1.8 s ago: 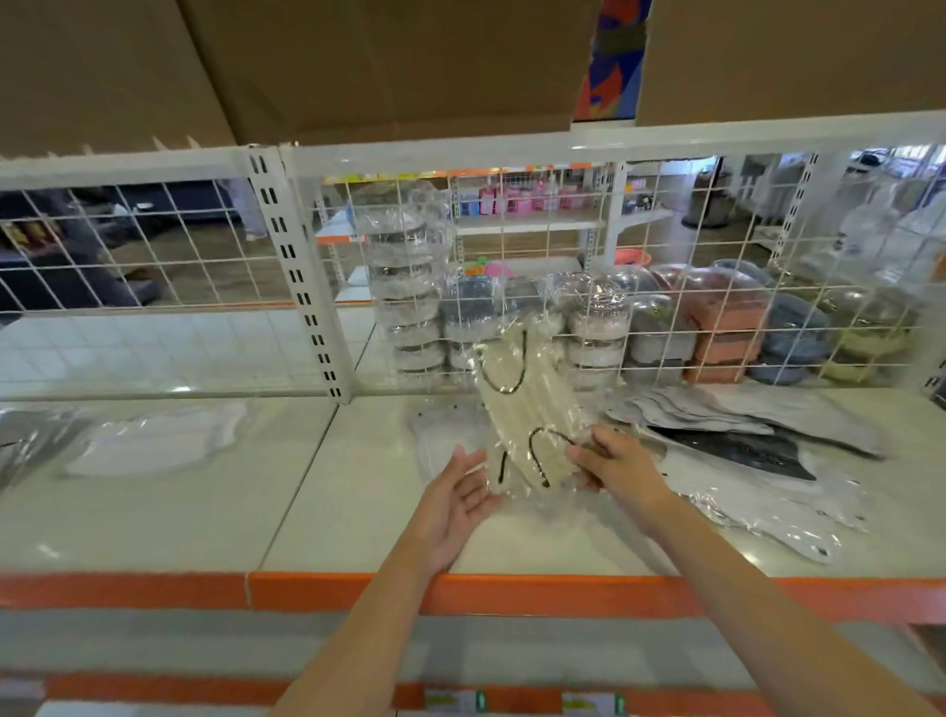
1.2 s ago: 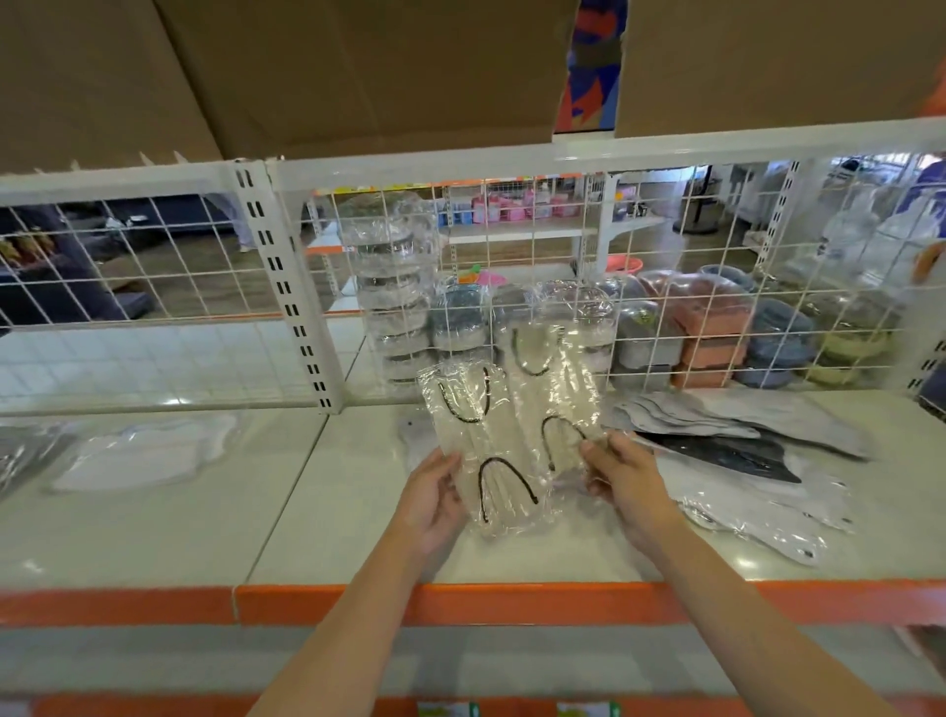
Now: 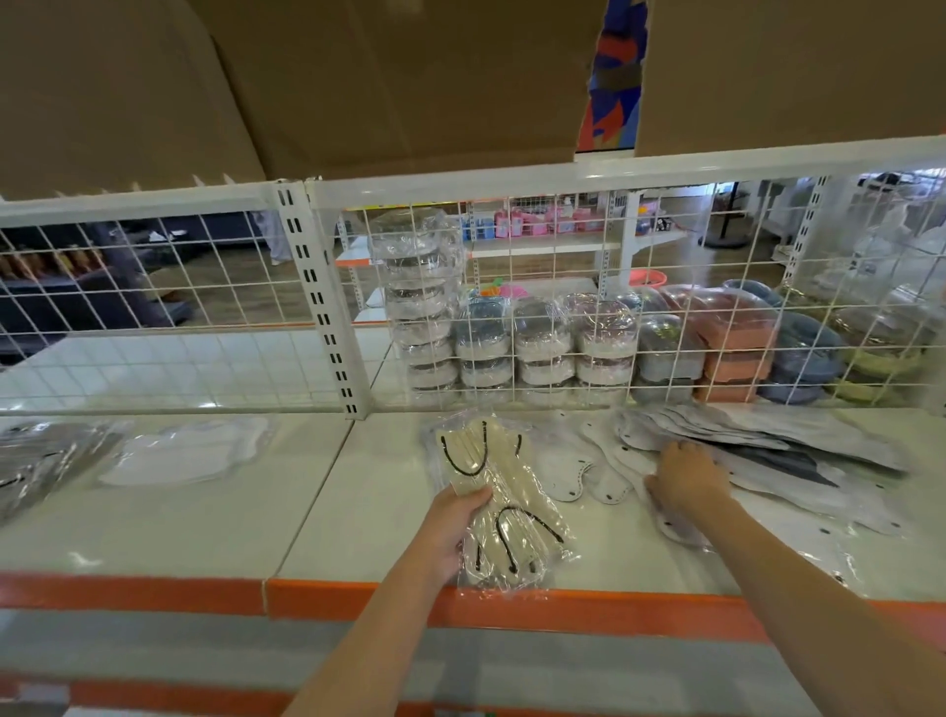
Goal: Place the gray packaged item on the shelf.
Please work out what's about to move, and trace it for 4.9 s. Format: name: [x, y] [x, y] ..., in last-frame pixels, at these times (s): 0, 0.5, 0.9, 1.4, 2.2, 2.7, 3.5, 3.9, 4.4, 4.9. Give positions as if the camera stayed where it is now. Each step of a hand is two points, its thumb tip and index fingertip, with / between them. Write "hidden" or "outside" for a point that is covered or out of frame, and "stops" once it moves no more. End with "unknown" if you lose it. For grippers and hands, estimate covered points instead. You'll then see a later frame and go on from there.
gray packaged masks with black loops: [503, 500] [503, 498] [492, 496] [461, 458] [449, 430] [463, 478] [432, 476] [321, 439] [106, 506] outside
white packaged mask: [746, 532] [683, 546] stops
left hand: [499, 490]/[500, 490] [500, 491]/[503, 492] [487, 487]/[498, 487] [475, 464]/[477, 456] [435, 405]/[433, 391] [415, 490]/[411, 470] [399, 488]/[374, 466] [273, 459]/[262, 449] [49, 508]/[51, 460] outside
right hand: [650, 470]/[671, 445] [619, 477]/[630, 450] [579, 436]/[580, 444] [523, 420]/[522, 406] [495, 462]/[492, 452] [517, 470]/[525, 466] [478, 472]/[484, 448] [372, 438]/[379, 421] [183, 498]/[180, 484] outside

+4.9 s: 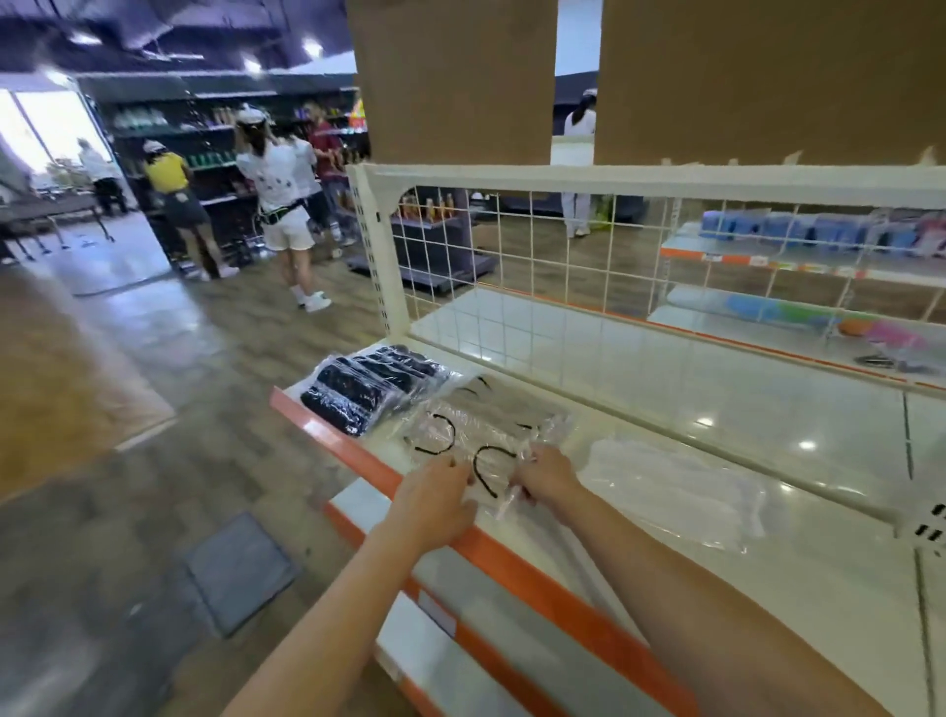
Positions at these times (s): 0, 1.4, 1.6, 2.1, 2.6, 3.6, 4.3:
left hand: [474, 489]/[475, 470] outside outside outside outside outside outside
right hand: [516, 484]/[523, 477] outside outside outside outside outside outside

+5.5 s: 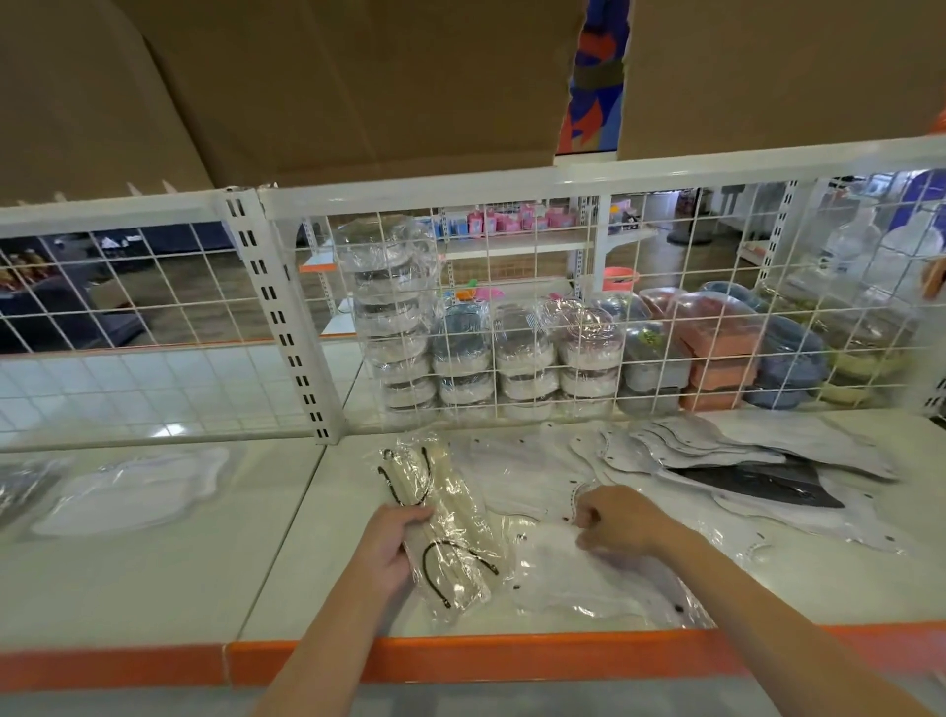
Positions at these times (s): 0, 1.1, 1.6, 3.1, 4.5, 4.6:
gray packaged masks with black loops: [439, 525] [481, 530] [529, 523] [472, 513] [478, 533] [485, 536]
stack of white packaged masks: [707, 446] [707, 446] [707, 446] [602, 412] [649, 438] [649, 438]
left hand: [437, 521]/[446, 514] [464, 495]/[478, 497] [527, 487]/[539, 489] [463, 482]/[473, 478] [467, 502]/[475, 501] [473, 504]/[482, 504]
right hand: [579, 537]/[587, 530] [635, 496]/[656, 465] [674, 504]/[666, 503] [594, 447]/[605, 424] [583, 515]/[604, 471] [602, 501]/[602, 471]

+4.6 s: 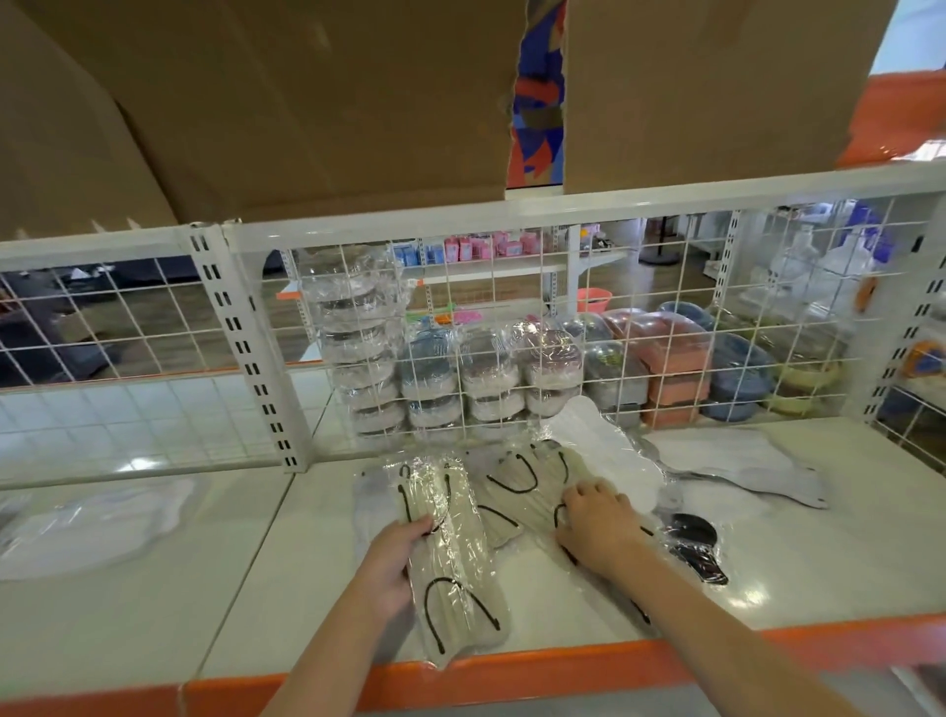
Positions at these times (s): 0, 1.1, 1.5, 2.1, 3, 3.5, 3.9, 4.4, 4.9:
gray packaged masks with black loops: [451, 557] [462, 558] [408, 488] [376, 490] [128, 579] outside outside outside outside
left hand: [438, 526]/[448, 526] [406, 489]/[457, 495] [406, 460]/[406, 444] [292, 511]/[270, 492] [62, 582]/[27, 598] outside outside outside [29, 541]/[42, 526]
right hand: [565, 517]/[565, 487] [488, 540]/[498, 523] [432, 527]/[445, 527] [441, 495]/[445, 485] [214, 554]/[222, 549] outside outside outside [69, 526]/[76, 498]

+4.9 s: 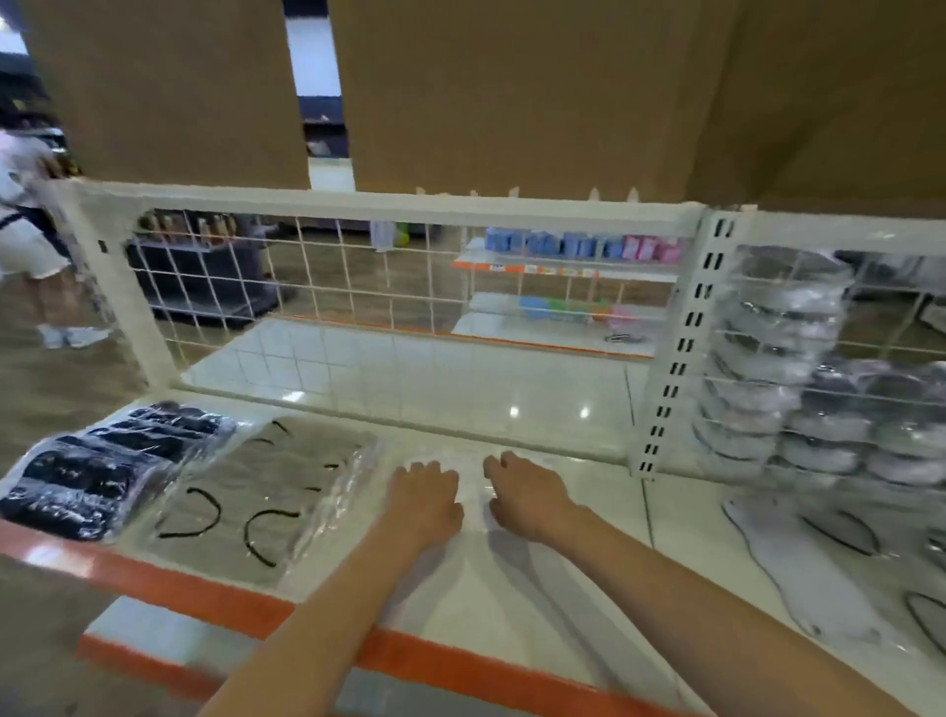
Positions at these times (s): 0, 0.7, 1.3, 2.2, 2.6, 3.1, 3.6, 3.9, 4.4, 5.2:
gray packaged masks with black loops: [887, 577] [887, 577] [883, 586] [865, 620] [882, 607] [818, 511] [700, 557] [623, 554] [504, 560] [206, 541]
left hand: [452, 495]/[444, 479] [830, 573]/[809, 557] [926, 582]/[906, 567] [876, 578]/[897, 591] [905, 595]/[893, 575] [853, 491]/[807, 465] [636, 553]/[642, 542] [570, 572]/[550, 545] [433, 564]/[425, 551] [211, 573]/[215, 567]
right hand: [493, 491]/[483, 461] [923, 624]/outside outside outside outside/[937, 560] [919, 594]/[897, 577] [780, 551]/[817, 563] [702, 563]/[711, 561] [576, 539]/[588, 540] [276, 547]/[277, 544]

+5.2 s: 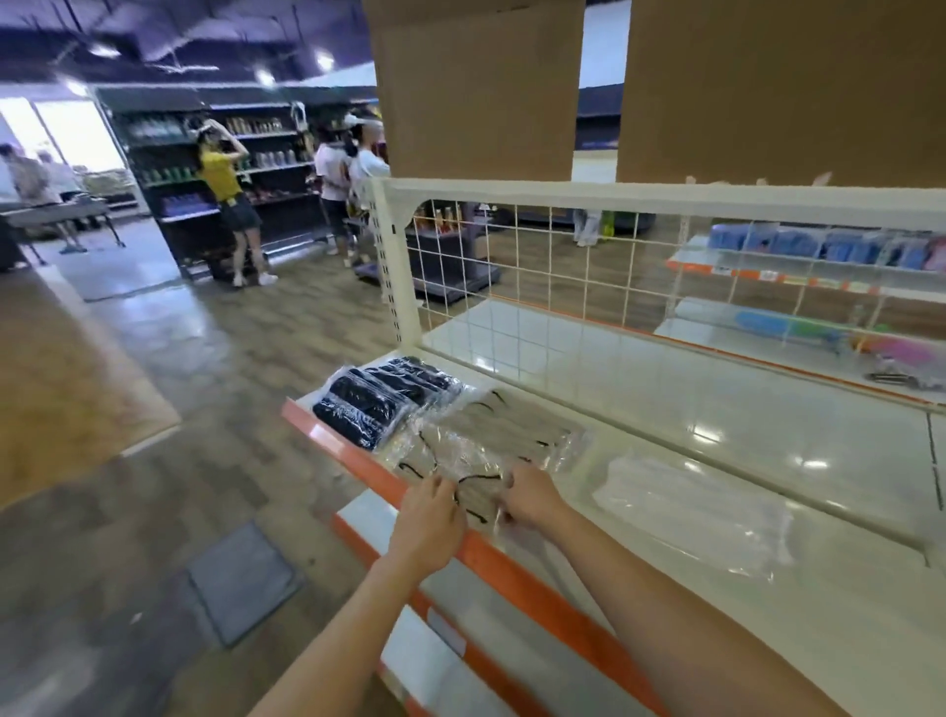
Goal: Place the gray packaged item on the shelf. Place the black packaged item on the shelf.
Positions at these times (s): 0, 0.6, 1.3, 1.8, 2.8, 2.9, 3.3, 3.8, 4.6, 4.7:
left hand: [454, 500]/[453, 496] [567, 496]/[557, 491] outside outside outside outside outside outside outside outside
right hand: [502, 498]/[508, 496] [640, 512]/[634, 482] outside outside outside outside outside outside outside outside

